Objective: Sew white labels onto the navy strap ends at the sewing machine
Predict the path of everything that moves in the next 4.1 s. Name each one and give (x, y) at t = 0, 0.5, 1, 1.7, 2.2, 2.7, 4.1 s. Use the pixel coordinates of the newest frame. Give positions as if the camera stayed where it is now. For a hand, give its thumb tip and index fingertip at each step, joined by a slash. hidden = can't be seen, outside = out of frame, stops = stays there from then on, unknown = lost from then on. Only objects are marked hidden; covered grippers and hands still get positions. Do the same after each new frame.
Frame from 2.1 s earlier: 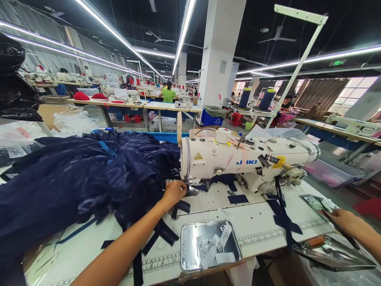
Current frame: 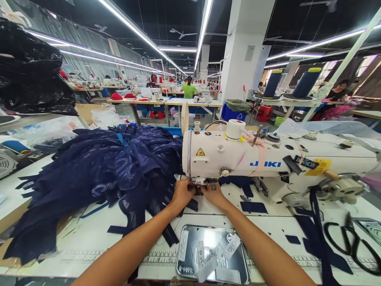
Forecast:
left hand: (191, 187)/(194, 191) (191, 188)/(195, 190) (191, 188)/(195, 190) (192, 188)/(195, 191) (192, 187)/(196, 189) (192, 188)/(195, 189) (184, 183)/(187, 185)

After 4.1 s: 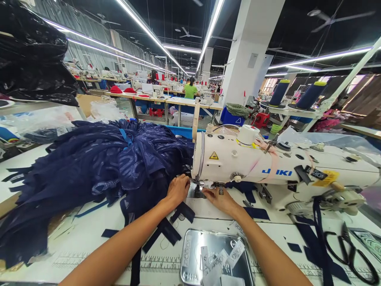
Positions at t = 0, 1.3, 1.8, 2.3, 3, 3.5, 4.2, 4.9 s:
left hand: (188, 185)/(190, 187) (189, 188)/(191, 193) (191, 187)/(192, 191) (190, 186)/(190, 190) (190, 185)/(195, 185) (191, 182)/(197, 181) stops
right hand: (206, 192)/(201, 192) (214, 193)/(210, 193) unknown

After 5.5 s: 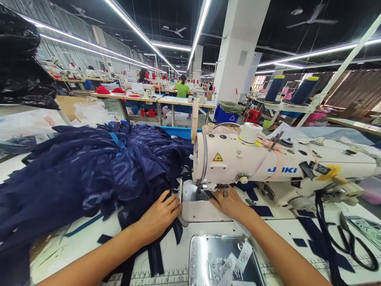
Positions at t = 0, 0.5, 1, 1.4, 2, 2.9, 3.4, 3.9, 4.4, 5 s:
tied bundle of navy garments: (101, 173) (101, 179) (106, 181) (113, 187) (108, 189) (108, 172) stops
white printed label: (244, 256) (244, 256) (244, 256) (244, 256) (244, 256) (244, 256) (244, 256) (207, 228) (197, 203) (198, 202)
navy garment strap: hidden hidden hidden hidden hidden (196, 220) (197, 200) (189, 202) (188, 207) (191, 209)
left hand: (174, 209)/(183, 206) (169, 175)/(170, 171) (116, 197)/(96, 212) (100, 237)/(88, 251) (84, 240)/(81, 253) (185, 214)/(184, 221) (202, 200)/(194, 207) (200, 201)/(196, 205) (202, 204)/(198, 210) (201, 205)/(199, 207)
right hand: (212, 197)/(212, 191) (192, 218)/(183, 206) (172, 191)/(169, 182) (156, 179)/(158, 175) (161, 241)/(168, 239) (242, 223)/(242, 229) (240, 216)/(238, 218) (214, 217)/(214, 222) (201, 200)/(202, 204) (201, 200)/(202, 204)

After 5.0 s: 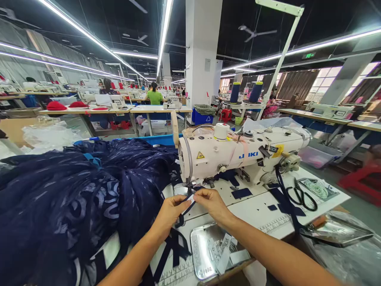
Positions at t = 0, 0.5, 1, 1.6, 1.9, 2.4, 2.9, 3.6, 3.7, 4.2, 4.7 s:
white printed label: (190, 199) (194, 201) (193, 190) hidden hidden hidden hidden hidden hidden hidden hidden
small navy fabric tab: hidden hidden hidden hidden hidden (208, 197) (206, 195) (194, 199) (194, 199) (194, 202) (194, 203)
navy garment strap: (186, 208) (190, 206) (196, 191) (192, 196) (192, 199) (192, 203) stops
left hand: (194, 201)/(193, 204) (196, 204)/(192, 206) (195, 195)/(196, 201) (188, 200)/(191, 207) (188, 202)/(190, 208) (189, 205)/(189, 210) (191, 206)/(190, 211) (191, 206)/(190, 210) (192, 206)/(191, 210) (191, 208)/(192, 209) (189, 208)/(187, 212)
right hand: (193, 197)/(194, 200) (205, 203)/(203, 202) (237, 191)/(237, 191) (229, 178)/(227, 175) (239, 178)/(235, 178) (216, 200)/(210, 196) (211, 207)/(213, 207) (198, 199)/(199, 204) (198, 199)/(199, 204) (197, 201)/(198, 205) (201, 212)/(197, 213)

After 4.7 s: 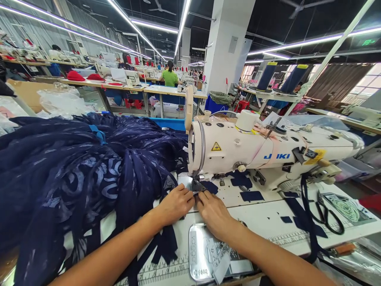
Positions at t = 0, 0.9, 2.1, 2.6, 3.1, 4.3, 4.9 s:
small navy fabric tab: (196, 196) (197, 189) (198, 185) stops
navy garment strap: (193, 197) (194, 189) (195, 185) stops
left hand: (190, 201)/(188, 204) (196, 200)/(198, 202) (191, 193)/(196, 196) (191, 196)/(196, 191) (186, 193)/(194, 192) (185, 184)/(192, 186) (186, 184)/(191, 182)
right hand: (202, 207)/(198, 206) (211, 193)/(196, 188) (206, 188)/(198, 183) (203, 196)/(195, 190) (207, 193)/(198, 192) (201, 195)/(197, 185) (210, 198)/(207, 193)

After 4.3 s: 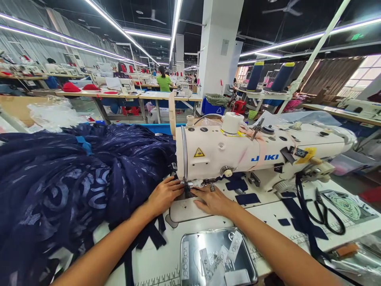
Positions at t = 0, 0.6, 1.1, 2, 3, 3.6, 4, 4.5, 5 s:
white printed label: (235, 245) (235, 245) (235, 245) (235, 245) (235, 245) (235, 245) (226, 244) (181, 217) (182, 210)
small navy fabric tab: (188, 191) (190, 191) (190, 192) (189, 192) (196, 191) hidden hidden hidden hidden
navy garment strap: hidden hidden hidden hidden (171, 229) (194, 217) (188, 211) (178, 209) (178, 216)
left hand: (177, 192)/(185, 193) (179, 192)/(183, 189) (179, 190)/(184, 188) (182, 189)/(183, 186) (165, 215)/(169, 214) (185, 211)/(193, 217) (191, 209)/(190, 216) (191, 210)/(182, 218) (190, 210)/(184, 217)
right hand: (195, 202)/(191, 191) (203, 204)/(201, 199) (204, 201)/(200, 204) (199, 202)/(196, 203) (203, 196)/(205, 195) (229, 245)/(227, 246) (229, 235)/(227, 243) (190, 207)/(188, 202) (194, 200)/(191, 199)

